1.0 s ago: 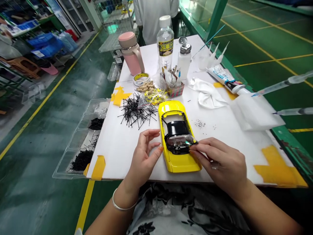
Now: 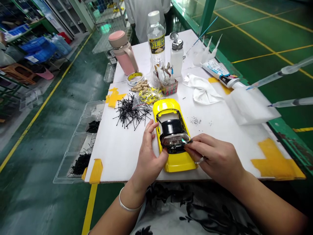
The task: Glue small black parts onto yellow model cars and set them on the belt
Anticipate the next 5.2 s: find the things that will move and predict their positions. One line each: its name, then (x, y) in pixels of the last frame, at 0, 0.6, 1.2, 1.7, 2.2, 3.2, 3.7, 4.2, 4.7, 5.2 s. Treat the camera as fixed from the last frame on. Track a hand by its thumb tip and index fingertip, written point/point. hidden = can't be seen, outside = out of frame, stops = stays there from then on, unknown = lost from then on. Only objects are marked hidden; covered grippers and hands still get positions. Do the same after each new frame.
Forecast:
metal tweezers: (200, 160) (205, 166) (209, 162) (264, 146) (257, 132) (227, 130) (227, 129) (227, 129) (226, 128) (245, 123)
left hand: (165, 148)/(158, 124) (166, 148)/(161, 125) (166, 146)/(159, 124) (156, 139)/(154, 123) (170, 146)/(159, 123) (167, 145)/(158, 126) stops
right hand: (189, 145)/(187, 151) (197, 150)/(186, 148) (204, 148)/(188, 147) (244, 136)/(228, 139) (223, 132)/(221, 129) (206, 127)/(203, 129) (206, 126)/(202, 129) (206, 126)/(203, 129) (206, 127)/(202, 130) (218, 122)/(216, 121)

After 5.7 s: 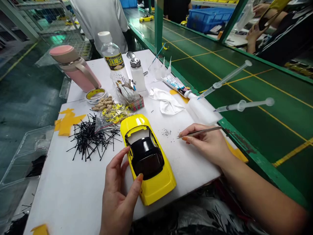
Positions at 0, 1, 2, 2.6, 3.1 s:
metal tweezers: (200, 132) (194, 135) stops

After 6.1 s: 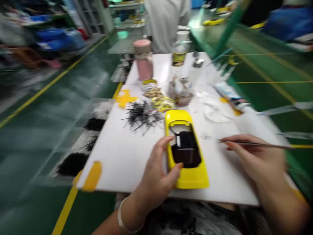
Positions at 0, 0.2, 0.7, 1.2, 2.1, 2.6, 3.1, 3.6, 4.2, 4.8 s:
metal tweezers: (254, 144) (250, 144) (257, 143) (255, 142) (253, 140) (259, 148) (239, 176) (234, 176) (234, 165) (214, 162)
right hand: (227, 140)/(227, 141) (226, 140)/(226, 140) (234, 139)/(232, 141) (232, 138)/(233, 141) (232, 137)/(230, 140) (232, 141)/(231, 143) (221, 158)/(211, 157) (221, 158)/(210, 157) (228, 151)/(218, 147) (218, 156)/(204, 145)

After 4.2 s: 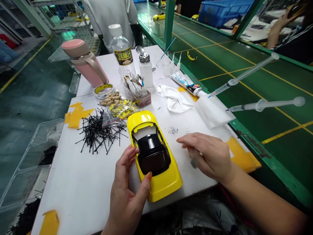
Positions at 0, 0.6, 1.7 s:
metal tweezers: (194, 157) (180, 158) (179, 164)
right hand: (188, 144)/(177, 144) (183, 150)/(169, 143) (183, 155)/(167, 146)

